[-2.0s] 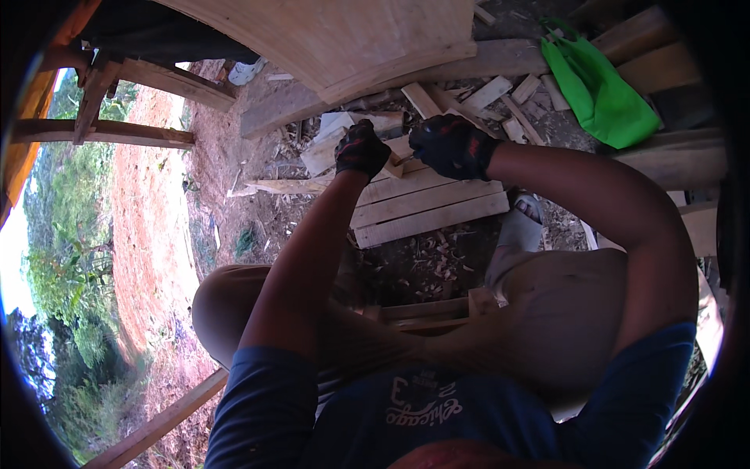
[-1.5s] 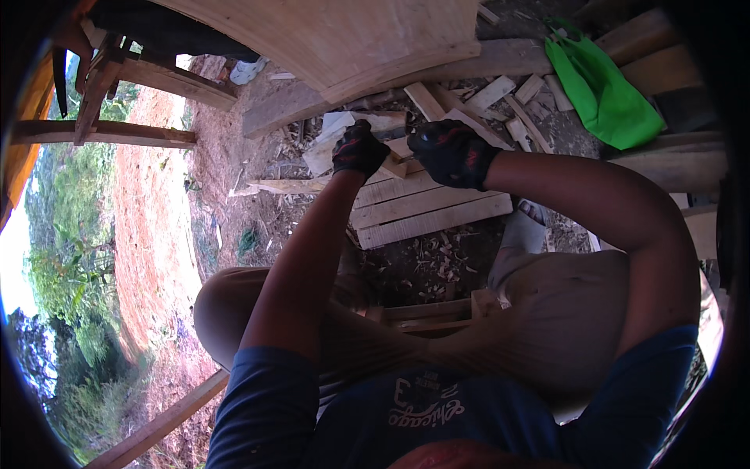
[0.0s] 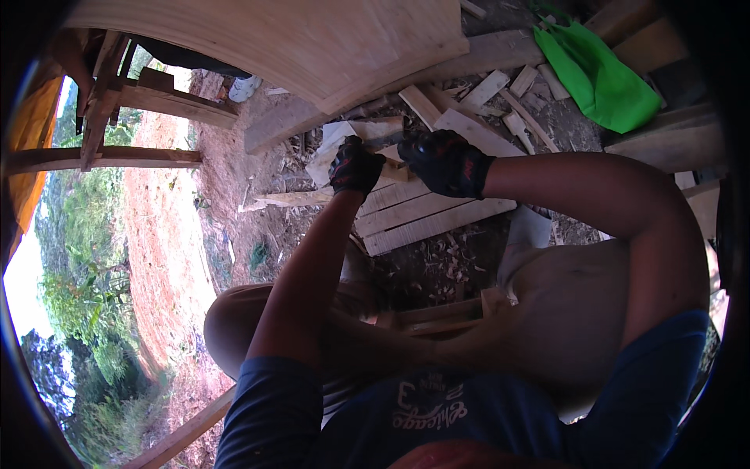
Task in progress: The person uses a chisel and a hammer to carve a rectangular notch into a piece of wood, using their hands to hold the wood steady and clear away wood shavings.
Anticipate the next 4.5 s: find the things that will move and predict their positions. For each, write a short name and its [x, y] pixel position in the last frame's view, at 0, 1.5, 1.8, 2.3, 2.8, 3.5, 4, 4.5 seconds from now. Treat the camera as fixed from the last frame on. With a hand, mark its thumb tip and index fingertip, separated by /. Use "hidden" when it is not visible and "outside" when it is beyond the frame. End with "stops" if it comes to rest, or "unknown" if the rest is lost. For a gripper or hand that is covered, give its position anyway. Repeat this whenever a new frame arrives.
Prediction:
blue-handled chisel: [353, 142] hidden hidden [375, 137] [358, 138] [360, 135] [359, 133] [351, 138]
paddle-shaped wooden mallet: [478, 135] [478, 135] [478, 135] [478, 135] [480, 140] [427, 109] [420, 57] [418, 101]
left hand: [382, 160]/[361, 144] [406, 165]/[403, 141] [414, 166]/[412, 140] [400, 153]/[396, 153] [385, 157]/[384, 150] [392, 148]/[387, 152] [391, 150]/[384, 151] [382, 150]/[377, 149]
right hand: [421, 167]/[403, 152] [401, 166]/[391, 140] [398, 164]/[396, 145] [501, 112]/[500, 95] [502, 183]/[511, 154] [497, 138]/[489, 103] [507, 131]/[498, 106] [497, 145]/[495, 106]

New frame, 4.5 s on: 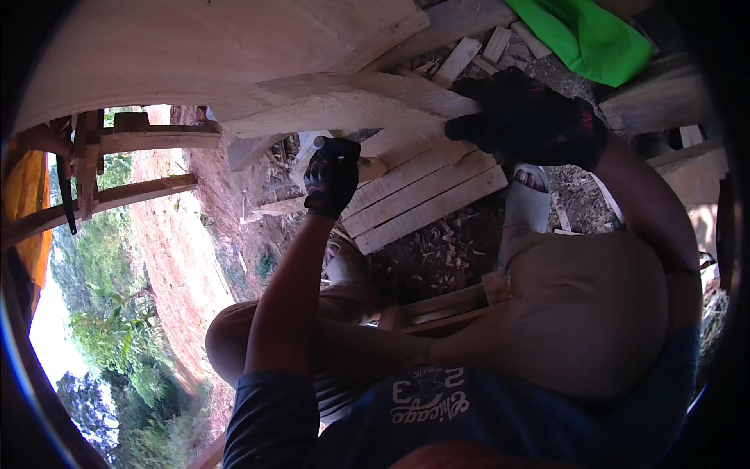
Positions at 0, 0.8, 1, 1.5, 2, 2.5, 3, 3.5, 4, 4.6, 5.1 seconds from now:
blue-handled chisel: [320, 143] [336, 136] [336, 139] [334, 140] [331, 141] [329, 142] [332, 142] [335, 142] [332, 138] [334, 131] [336, 128]
paddle-shaped wooden mallet: [357, 103] [393, 98] [389, 111] [399, 120] [395, 56] [353, 80] [405, 130] [398, 112] [369, 84] [411, 6] [381, 8]
left hand: [354, 149]/[350, 148] [367, 147]/[359, 146] [368, 151]/[361, 149] [371, 151]/[363, 146] [364, 149]/[359, 149] [362, 153]/[355, 150] [370, 152]/[358, 146] [368, 152]/[351, 146] [364, 149]/[351, 150] [364, 144]/[356, 146] [364, 136]/[355, 144]
right hand: [461, 132]/[456, 85] [475, 139]/[464, 95] [470, 147]/[465, 109] [460, 155]/[455, 113] [463, 124]/[449, 84] [457, 143]/[448, 100] [475, 152]/[456, 134] [477, 142]/[457, 119] [459, 141]/[447, 107] [464, 116]/[442, 82] [458, 125]/[455, 85]

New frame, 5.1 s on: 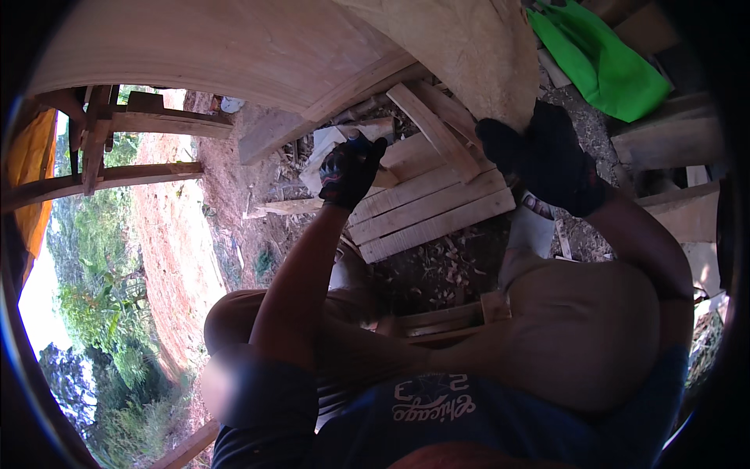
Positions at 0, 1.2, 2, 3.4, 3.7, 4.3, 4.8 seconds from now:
blue-handled chisel: [353, 136] [375, 138] [359, 135] [364, 133] [368, 130] stops
paddle-shaped wooden mallet: [469, 47] [417, 113] [418, 116] [403, 102] [446, 56] [411, 126] [409, 119]
left hand: [380, 147]/[369, 154] [398, 149]/[382, 148] [387, 142]/[380, 144] [388, 132]/[382, 142] [395, 127]/[387, 142] stops
right hand: [479, 149]/[479, 109] [489, 170]/[491, 138] [479, 179]/[483, 150] [458, 167]/[478, 164] [466, 152]/[473, 153] [465, 186]/[482, 172] [464, 178]/[474, 166]

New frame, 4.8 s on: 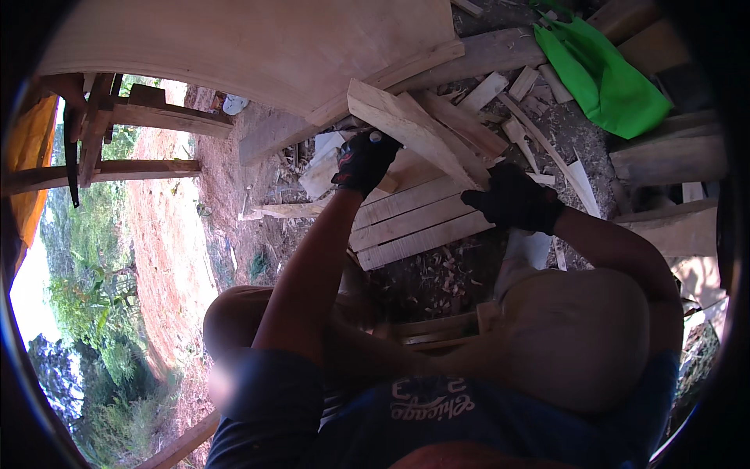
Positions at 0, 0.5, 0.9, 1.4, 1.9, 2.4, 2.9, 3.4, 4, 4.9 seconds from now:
paddle-shaped wooden mallet: [416, 129] [412, 147] [566, 74] [550, 70] [584, 69] [581, 72] [574, 70] [595, 80] [412, 141] [562, 71]
right hand: [468, 190]/[477, 178] [470, 199]/[470, 174] [494, 141]/[493, 138] [478, 156]/[484, 165] [490, 136]/[488, 140] [488, 141]/[488, 150] [484, 146]/[487, 149] [497, 123]/[487, 146] [473, 179]/[473, 176] [486, 127]/[491, 135]

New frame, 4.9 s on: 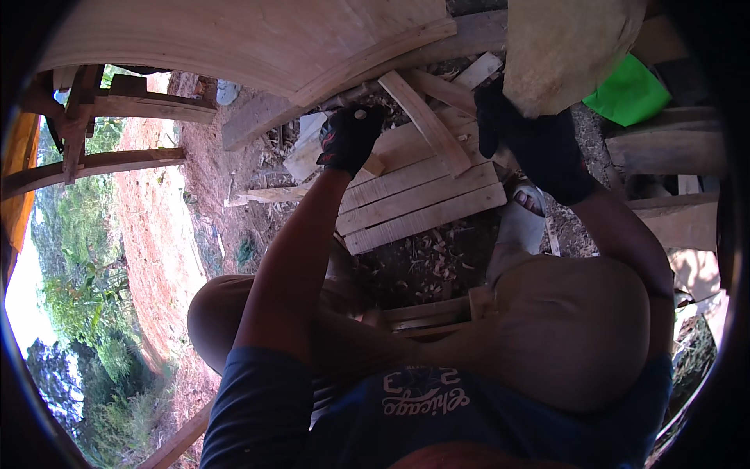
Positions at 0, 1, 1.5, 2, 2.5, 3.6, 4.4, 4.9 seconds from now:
blue-handled chisel: [360, 115] [345, 113] [347, 110] [364, 112] hidden [380, 115] [355, 130] [360, 125]
paddle-shaped wooden mallet: [565, 49] [421, 99] [413, 62] [394, 76] [397, 117] [396, 81] [396, 48] [394, 105]
left hand: [379, 110]/[373, 126] [367, 117]/[370, 115] [368, 119]/[368, 119] [388, 123]/[375, 121] [388, 117]/[375, 113] [399, 116]/[390, 119] [382, 126]/[381, 137] [383, 127]/[377, 131]
right hand: [481, 104]/[487, 113] [461, 180]/[479, 186] [451, 152]/[464, 152] [458, 158]/[467, 155] [456, 178]/[465, 168] [456, 167]/[471, 166] [459, 165]/[447, 145] [476, 171]/[460, 154]

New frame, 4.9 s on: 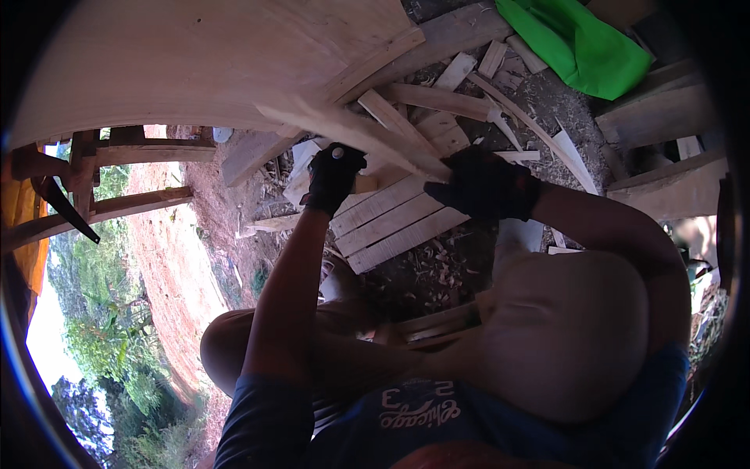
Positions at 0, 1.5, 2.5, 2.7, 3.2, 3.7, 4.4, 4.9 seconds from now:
blue-handled chisel: [337, 154] [366, 147] [307, 204] [308, 201] [300, 188] [236, 174] [151, 124] [249, 170]
short wooden piece with a notch: [363, 184] hidden [324, 209] [322, 207] [307, 198] [262, 170] [148, 102] [169, 123]
paddle-shaped wooden mallet: [357, 131] [377, 132] [403, 107] [416, 115] [406, 145] [419, 144] [407, 209] [407, 209]
left hand: [359, 151]/[355, 156] [383, 145]/[376, 151] [311, 219]/[316, 201] [309, 218]/[314, 199] [286, 194]/[293, 186] [223, 185]/[225, 155] [147, 142]/[119, 122] [223, 202]/[142, 158]
right hand: [449, 179]/[430, 165] [449, 186]/[439, 177] [442, 181]/[450, 192] [453, 189]/[454, 188] [462, 201]/[471, 199] [472, 188]/[478, 184] [189, 105]/[255, 106] [210, 184]/[242, 162]

